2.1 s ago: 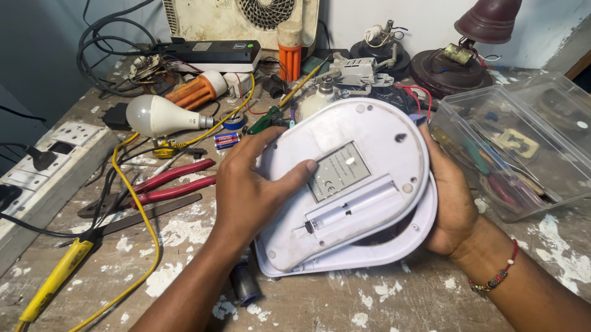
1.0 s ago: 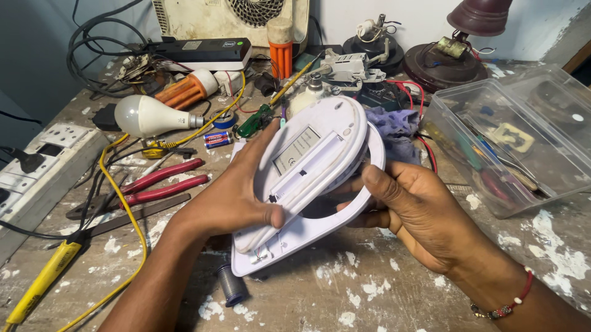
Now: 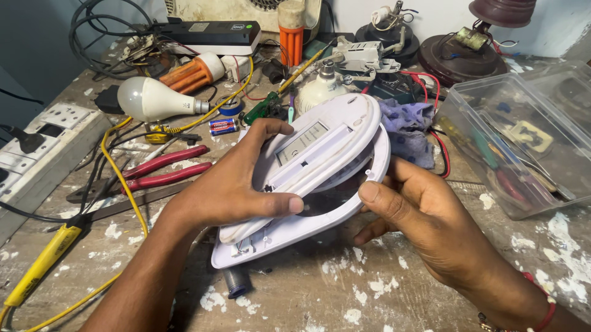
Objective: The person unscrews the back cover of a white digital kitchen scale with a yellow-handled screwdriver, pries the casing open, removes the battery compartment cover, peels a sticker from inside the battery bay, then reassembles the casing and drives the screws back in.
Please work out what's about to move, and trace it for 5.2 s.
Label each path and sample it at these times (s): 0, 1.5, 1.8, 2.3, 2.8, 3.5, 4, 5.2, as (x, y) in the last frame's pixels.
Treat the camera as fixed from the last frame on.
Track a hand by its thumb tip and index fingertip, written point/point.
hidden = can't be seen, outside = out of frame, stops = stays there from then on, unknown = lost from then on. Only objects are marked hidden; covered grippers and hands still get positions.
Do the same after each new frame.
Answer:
white digital kitchen scale: (305, 177) (314, 182) (319, 182) (324, 182) (329, 182) (329, 182) (327, 183) (344, 184)
gray CE label sticker: (302, 143) (314, 147) (317, 149) (321, 149) (325, 149) (323, 148) (321, 149) (343, 158)
left hand: (294, 210)/(283, 130) (301, 221)/(293, 140) (302, 224)/(294, 139) (305, 226)/(295, 138) (312, 227)/(295, 139) (312, 223)/(295, 139) (317, 225)/(302, 131) (345, 255)/(341, 146)
right hand: (374, 188)/(348, 174) (417, 115)/(341, 113) (423, 116)/(342, 117) (436, 116)/(351, 116) (446, 119)/(359, 121) (440, 120)/(359, 118) (430, 116)/(351, 111) (423, 133)/(352, 134)

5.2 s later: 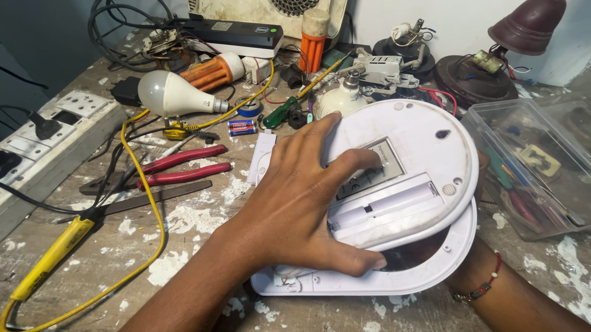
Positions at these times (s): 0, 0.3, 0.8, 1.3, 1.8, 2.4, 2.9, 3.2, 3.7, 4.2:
white digital kitchen scale: (369, 196) (368, 197) (372, 196) (361, 205) (365, 201) (363, 204) (355, 221) (350, 224) stops
gray CE label sticker: (371, 170) (372, 172) (375, 172) (370, 181) (378, 185) (377, 191) (374, 210) (372, 213) (371, 214) (368, 216)
left hand: (371, 267)/(372, 157) (374, 266)/(379, 154) (379, 272)/(389, 162) (374, 272)/(363, 146) (326, 160)/(305, 123) (304, 150)/(297, 152) (307, 153)/(305, 154) stops
right hand: (451, 151)/(375, 146) (423, 156)/(360, 155) (478, 153)/(408, 145) (489, 132)/(405, 143) (436, 165)/(406, 154) (434, 173)/(406, 147) (413, 186)/(406, 172) (410, 193)/(414, 161) (378, 214)/(354, 200) (376, 214)/(358, 200)

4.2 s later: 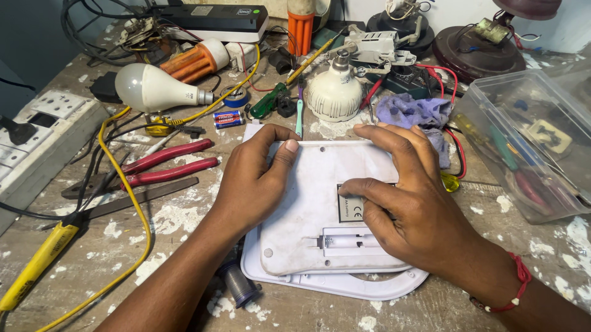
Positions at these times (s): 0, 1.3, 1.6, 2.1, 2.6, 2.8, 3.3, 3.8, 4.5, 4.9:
right hand: (368, 203)/(348, 189) (368, 197)/(353, 181) (369, 204)/(342, 185) (349, 202)/(348, 185) (359, 190)/(358, 179) (353, 202)/(356, 187) (375, 192)/(349, 187) (363, 203)/(353, 191) (395, 208)/(362, 196) (395, 195)/(389, 180)

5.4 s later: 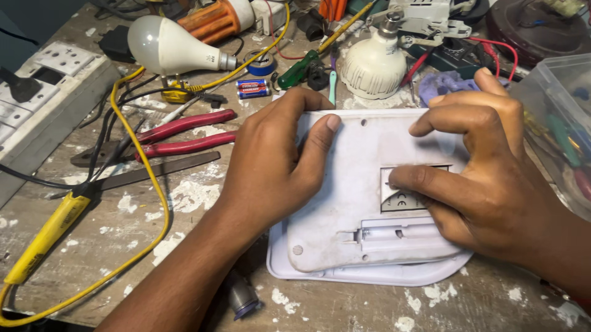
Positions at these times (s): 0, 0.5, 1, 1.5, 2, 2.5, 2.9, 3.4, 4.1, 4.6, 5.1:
gray CE label sticker: (406, 196) (420, 188) (417, 187) (403, 196) (414, 200) (415, 193) (405, 200) (416, 194) (418, 198) (399, 207) (406, 207)
right hand: (414, 198)/(399, 184) (419, 219)/(413, 199) (404, 213)/(402, 198) (400, 209)/(400, 191) (415, 206)/(409, 199) (429, 208)/(401, 191) (430, 200)/(403, 189) (433, 187)/(411, 166) (436, 193)/(405, 186) (396, 209)/(391, 191) (432, 208)/(413, 196)

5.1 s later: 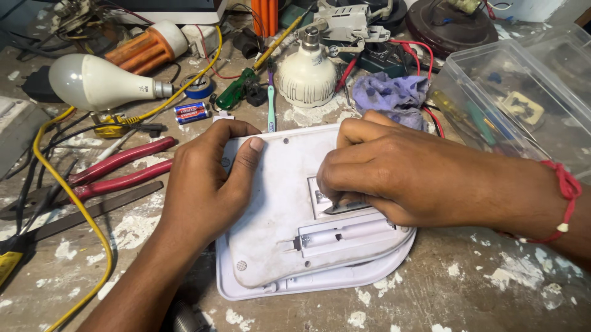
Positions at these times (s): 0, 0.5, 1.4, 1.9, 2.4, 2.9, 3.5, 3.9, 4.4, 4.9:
gray CE label sticker: (346, 205) (336, 206) (337, 197) (356, 193) (353, 193) (352, 193) (350, 192) (358, 187) (357, 188) (341, 229)
right hand: (368, 202)/(348, 194) (358, 215)/(334, 203) (356, 202)/(344, 198) (372, 204)/(357, 195) (354, 201)/(348, 175) (333, 199)/(337, 189) (335, 177)/(341, 159) (384, 168)/(367, 154) (387, 185)/(348, 184) (403, 161)/(387, 148)

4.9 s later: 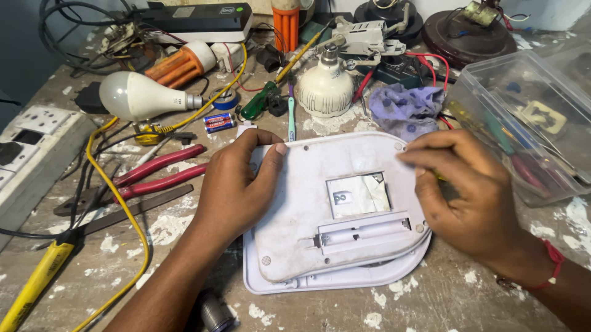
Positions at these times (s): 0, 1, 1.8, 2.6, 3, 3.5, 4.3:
white digital kitchen scale: (334, 209) (328, 221) (321, 241) stops
yellow-handled screwdriver: (426, 166) (426, 166) (426, 166) (418, 166) (448, 102) (404, 106) (387, 118)
left hand: (280, 150)/(274, 149) (281, 156)/(269, 154) (295, 175)/(287, 153) (299, 183)/(285, 146) (300, 185)/(288, 156) (304, 186)/(291, 160) (302, 189)/(288, 162)
right hand: (419, 169)/(404, 156) (406, 183)/(401, 184) (409, 215)/(409, 208) (415, 178)/(426, 152) (459, 81)/(466, 65) (402, 88)/(390, 33) (386, 125)/(373, 61)

